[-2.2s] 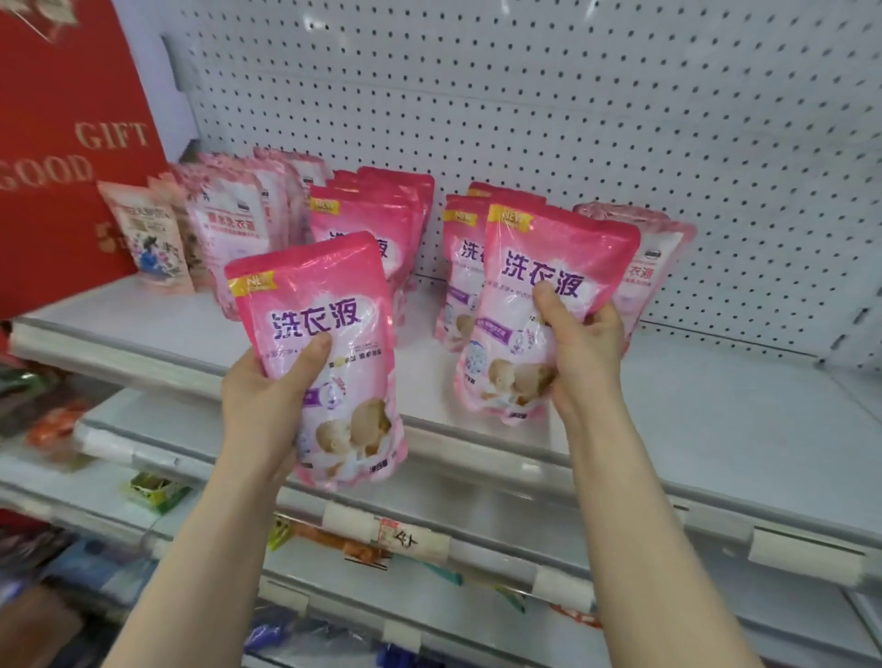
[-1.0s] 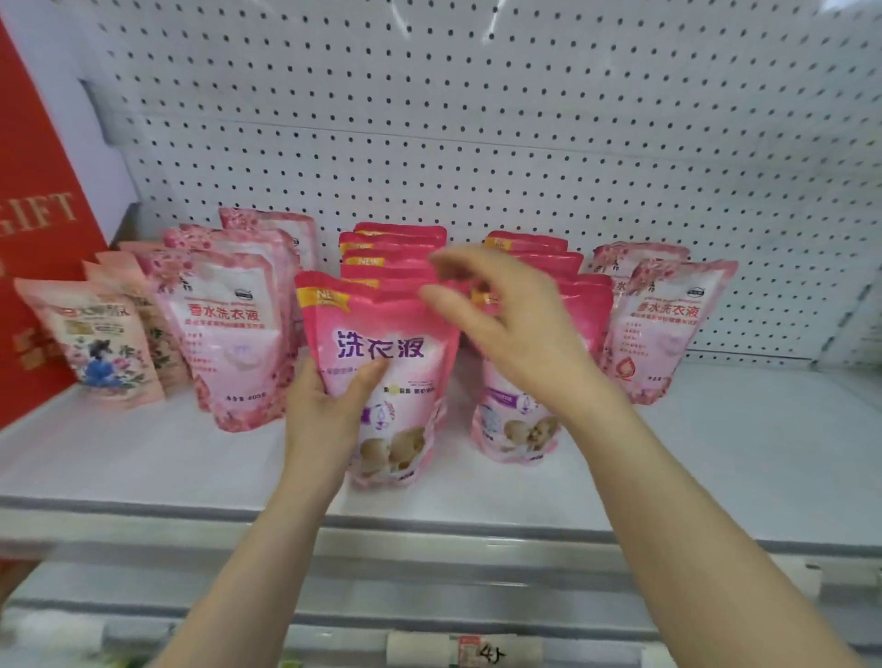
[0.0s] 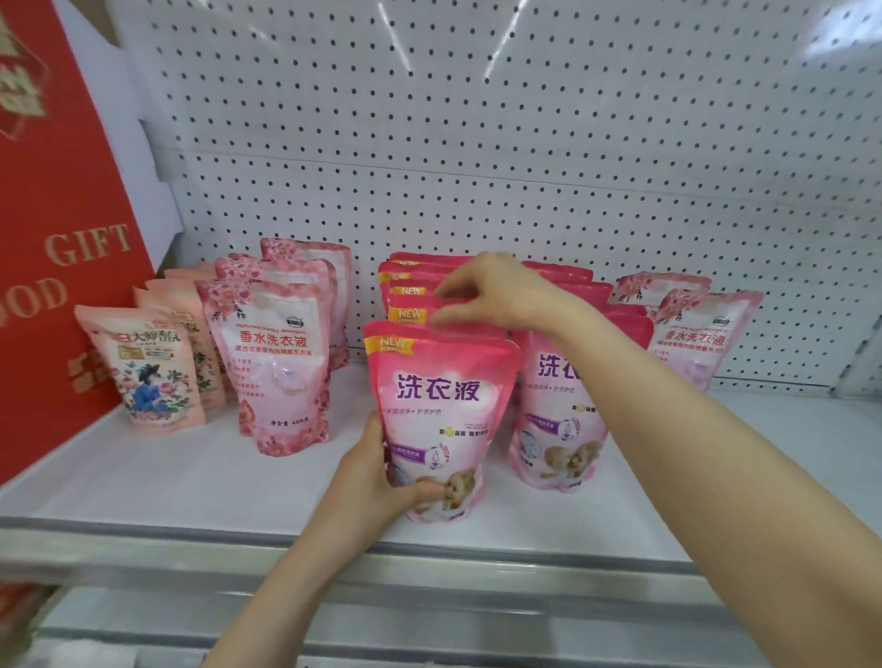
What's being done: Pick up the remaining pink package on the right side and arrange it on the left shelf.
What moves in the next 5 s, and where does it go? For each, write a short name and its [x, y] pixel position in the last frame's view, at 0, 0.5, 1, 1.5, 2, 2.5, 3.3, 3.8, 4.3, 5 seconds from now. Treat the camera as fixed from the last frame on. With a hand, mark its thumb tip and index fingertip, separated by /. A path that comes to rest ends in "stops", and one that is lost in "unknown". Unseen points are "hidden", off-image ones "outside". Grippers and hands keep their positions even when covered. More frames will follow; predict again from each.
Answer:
bright pink baby detergent pouch: [437, 421] [430, 421] [428, 423] [426, 421] [428, 413] [419, 397] stops
left hand: [445, 497]/[417, 416] [435, 493]/[409, 406] [433, 489]/[408, 405] [432, 490]/[408, 414] [432, 489]/[392, 415] [517, 557]/[515, 525] outside outside outside outside
right hand: [431, 320]/[438, 316] [420, 283]/[422, 270] [418, 287]/[421, 285] [416, 262]/[418, 276] [466, 284]/[460, 284] [706, 563]/[692, 519] outside outside outside outside

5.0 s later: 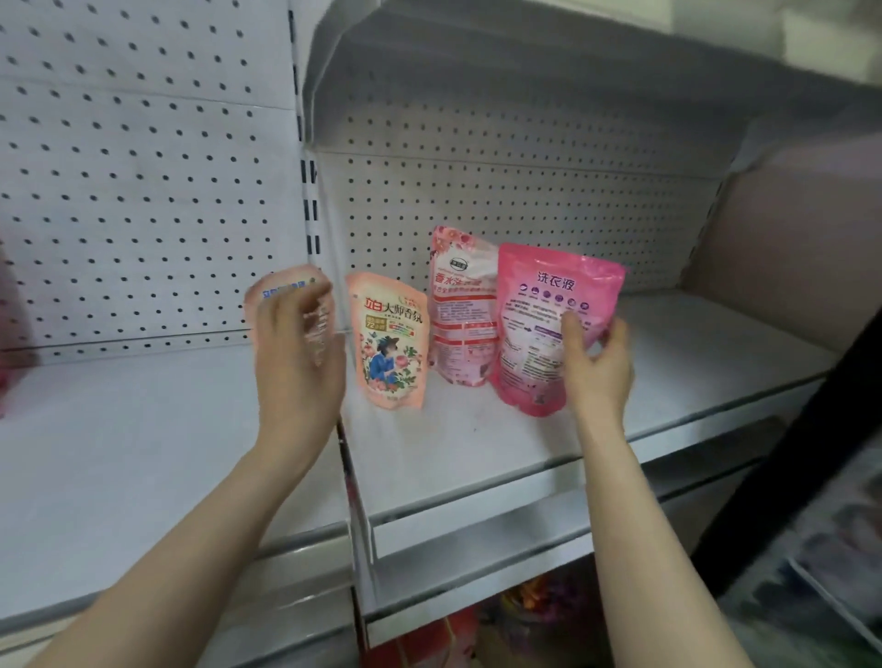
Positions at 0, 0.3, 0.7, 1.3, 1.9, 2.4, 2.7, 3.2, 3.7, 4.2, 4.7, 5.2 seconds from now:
bright pink baby detergent pouch: [551, 328] [517, 347] [452, 364] [357, 365] [352, 370] [185, 466] outside outside outside outside hidden hidden
pale pink floral detergent pouch: [464, 306] [464, 306] [464, 306] [464, 343] [462, 359] [385, 399] [180, 457] outside outside outside stops
small peach detergent pouch: [287, 314] [283, 343] stops
left hand: [335, 336]/[323, 287] [532, 398]/[505, 348] [440, 378]/[427, 348] [345, 377]/[319, 353] [358, 389]/[325, 362] [189, 475]/[145, 435] outside outside outside outside unknown
right hand: [568, 315]/[586, 318] [551, 322]/[510, 358] [517, 338]/[527, 318] [485, 340]/[495, 339] [450, 359]/[455, 344] [366, 386]/[381, 355] [132, 447]/[184, 395] outside outside outside unknown

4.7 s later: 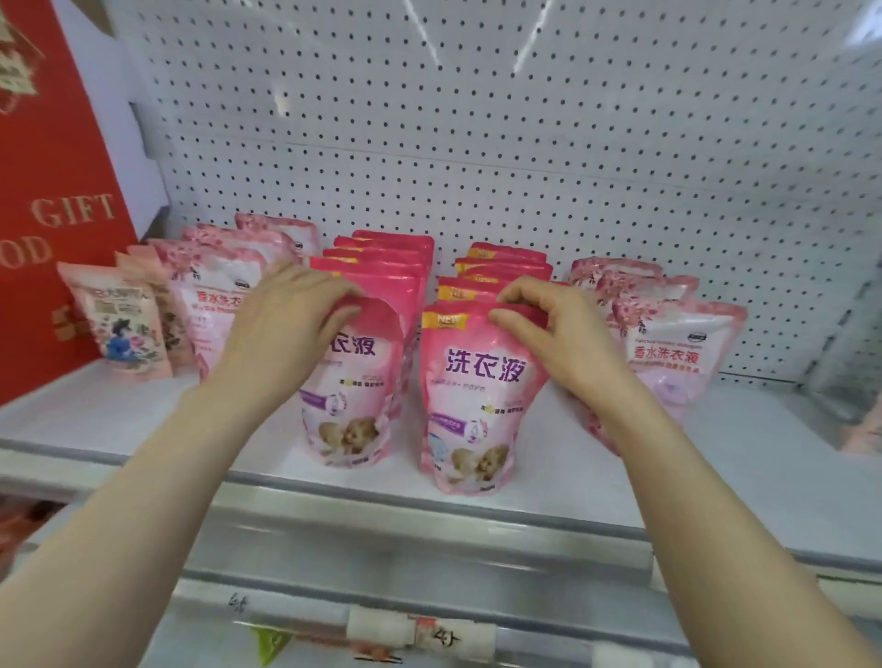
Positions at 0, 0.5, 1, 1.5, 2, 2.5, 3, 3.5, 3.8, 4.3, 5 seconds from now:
bright pink baby detergent pouch: [347, 379] [349, 376] [350, 376] [351, 381] [354, 374] [322, 389] stops
pale pink floral detergent pouch: [668, 375] [668, 375] [668, 375] [668, 375] [668, 375] [664, 381] [645, 382] [645, 386] [646, 383] [656, 382] [639, 392]
left hand: [357, 308]/[359, 296] [369, 286]/[356, 308] [376, 277]/[343, 309] [370, 285]/[365, 307] [385, 283]/[367, 316] [574, 392]/[593, 362] [656, 418]/[625, 367] [645, 423]/[625, 373] [647, 415]/[620, 368] [654, 415]/[622, 371] [644, 434]/[630, 371]
right hand: [491, 311]/[493, 314] [486, 316]/[493, 325] [486, 276]/[487, 275] [482, 238]/[483, 249] [453, 307]/[476, 324] [754, 340]/[744, 316] [663, 303]/[665, 306] [699, 320]/[696, 315] [692, 317]/[689, 315] [694, 317]/[692, 318] [661, 291]/[657, 294]

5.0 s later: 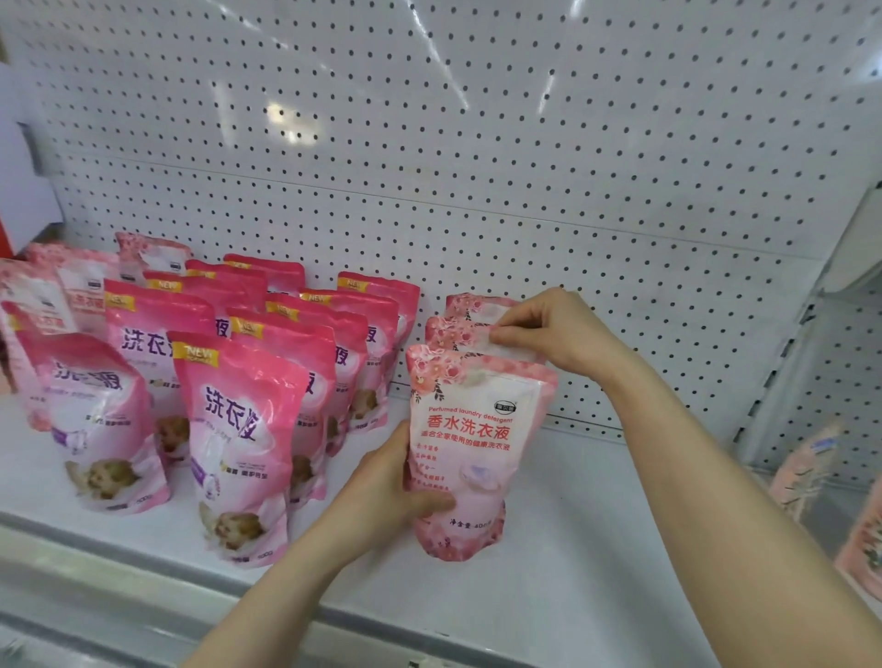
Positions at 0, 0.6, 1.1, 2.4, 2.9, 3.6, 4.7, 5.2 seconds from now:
small peach detergent pouch: [805, 472] [805, 472] [805, 472] [805, 472] [825, 500] [723, 539] outside outside
small peach detergent pouch: [865, 544] [865, 544] [865, 544] outside outside outside outside outside
left hand: [449, 505]/[445, 428] [447, 509]/[443, 426] [446, 511]/[430, 431] [743, 508]/[771, 508] [861, 568]/[866, 558] [733, 557]/[729, 548] outside outside
right hand: [491, 336]/[489, 340] [505, 317]/[504, 317] [539, 324]/[529, 310] outside outside outside outside outside

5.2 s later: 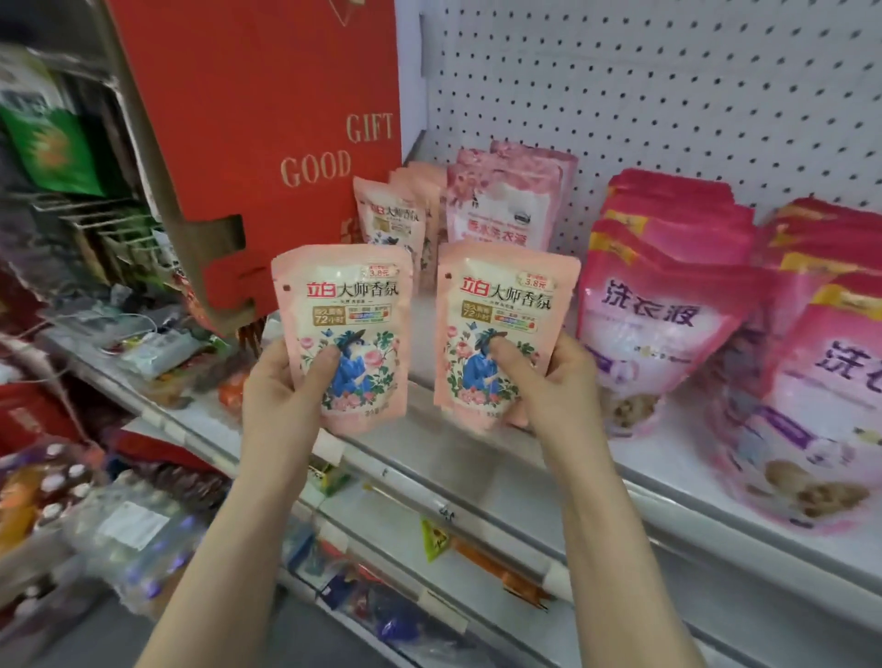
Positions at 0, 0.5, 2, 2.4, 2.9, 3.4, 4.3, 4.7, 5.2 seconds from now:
small peach detergent pouch: [346, 337] [318, 287] [339, 254] [332, 251] [338, 245] [338, 245] [351, 255] [359, 269] [351, 262]
small peach detergent pouch: [499, 336] [385, 251] [371, 217] stops
left hand: [333, 352]/[330, 332] [301, 295]/[305, 283] [363, 262]/[370, 209] [396, 210]/[408, 183] [476, 180]/[476, 187] [472, 178]/[450, 183] [391, 186]/[394, 179] [385, 204]/[362, 226] [447, 219]/[467, 181]
right hand: [495, 345]/[502, 325] [385, 258]/[383, 268] [485, 174]/[496, 178] [475, 172]/[480, 185] [522, 159]/[518, 157] [510, 162]/[522, 168] [460, 152]/[478, 167] [469, 184]/[487, 205] [619, 198]/[659, 194]

